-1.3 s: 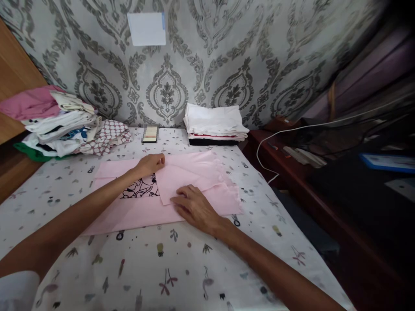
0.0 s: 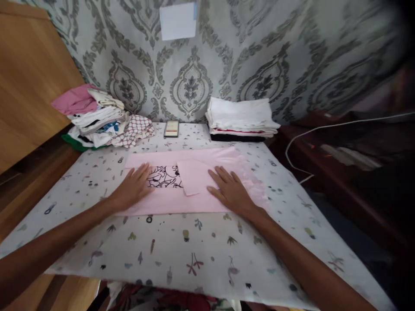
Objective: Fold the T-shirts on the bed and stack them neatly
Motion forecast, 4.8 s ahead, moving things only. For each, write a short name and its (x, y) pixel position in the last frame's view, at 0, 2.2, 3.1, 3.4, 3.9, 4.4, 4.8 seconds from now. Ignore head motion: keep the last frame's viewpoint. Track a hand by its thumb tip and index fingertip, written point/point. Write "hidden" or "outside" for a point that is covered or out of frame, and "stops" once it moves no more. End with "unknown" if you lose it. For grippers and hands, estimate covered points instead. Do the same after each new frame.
light pink T-shirt: (185, 182) (171, 182) (168, 182) (166, 183) (169, 183) stops
left hand: (150, 184)/(150, 166) (186, 139)/(200, 145) (183, 159)/(184, 152) (180, 155)/(177, 146) (211, 161)/(211, 155) (194, 152)/(193, 144) (179, 155)/(180, 153)
right hand: (208, 187)/(207, 172) (203, 172)/(199, 157) (175, 185)/(178, 170) (190, 189)/(182, 176) (180, 202)/(180, 184) (209, 193)/(208, 180) (204, 177)/(208, 170)

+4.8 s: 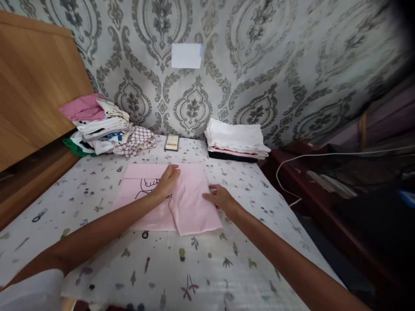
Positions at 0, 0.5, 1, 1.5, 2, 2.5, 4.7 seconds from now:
light pink T-shirt: (169, 197) (145, 196) (138, 198) (135, 189) (136, 195) (138, 195) (194, 182)
left hand: (179, 170)/(180, 168) (152, 155)/(164, 167) (140, 178)/(145, 176) (128, 182)/(136, 168) (125, 179)/(128, 164) (165, 175)/(169, 169) unknown
right hand: (202, 193)/(206, 186) (155, 184)/(158, 168) (132, 193)/(133, 180) (135, 220)/(130, 214) (142, 227)/(142, 234) (115, 251)/(118, 217) (225, 191)/(220, 186)

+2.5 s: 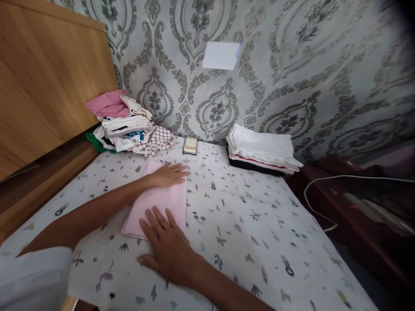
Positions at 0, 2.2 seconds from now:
light pink T-shirt: (159, 200) (227, 197)
right hand: (136, 261)/(139, 223) (263, 211)/(252, 202)

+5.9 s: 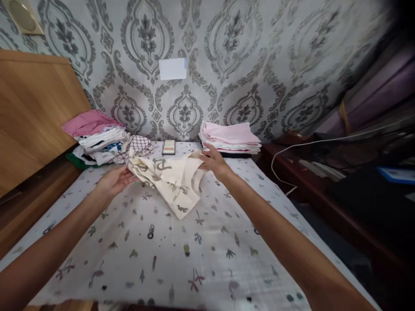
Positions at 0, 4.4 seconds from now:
cream T-shirt with dark lettering: (170, 179) (182, 247)
right hand: (198, 156)/(200, 145) (211, 301)/outside

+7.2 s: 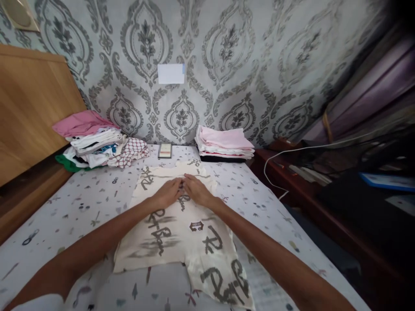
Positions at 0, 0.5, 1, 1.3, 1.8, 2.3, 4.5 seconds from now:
cream T-shirt with dark lettering: (178, 223) (177, 219) (176, 220) (179, 217) (178, 223) (178, 225) (176, 202)
left hand: (182, 190)/(183, 180) (152, 175)/(152, 167) (149, 168)/(148, 169) (147, 174)/(146, 177) (144, 184)/(145, 187) (143, 191)/(144, 192) (141, 208)/(138, 211)
right hand: (184, 185)/(180, 183) (202, 166)/(201, 166) (192, 157)/(195, 159) (203, 166)/(205, 165) (210, 190)/(203, 187) (216, 196)/(207, 194) (220, 202)/(219, 202)

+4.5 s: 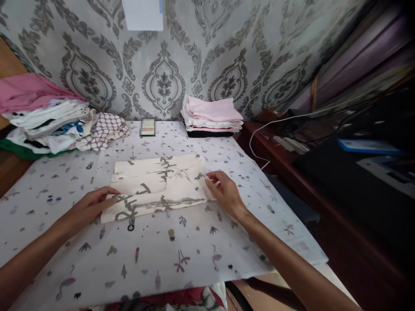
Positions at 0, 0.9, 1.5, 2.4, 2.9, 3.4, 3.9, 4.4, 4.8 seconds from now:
cream T-shirt with dark lettering: (161, 184) (162, 185) (166, 182) (160, 184) (161, 184) (162, 184) (163, 183) (165, 182) (144, 189)
left hand: (120, 195)/(120, 198) (122, 195)/(121, 192) (142, 204)/(143, 183) (138, 184)/(128, 166) unknown
right hand: (207, 179)/(206, 178) (204, 178)/(205, 183) (202, 172)/(204, 178) (193, 172)/(191, 163) (197, 172)/(204, 172) (200, 171)/(201, 172) (199, 171)/(205, 172) (192, 165)/(192, 156) (146, 166)/(148, 155)

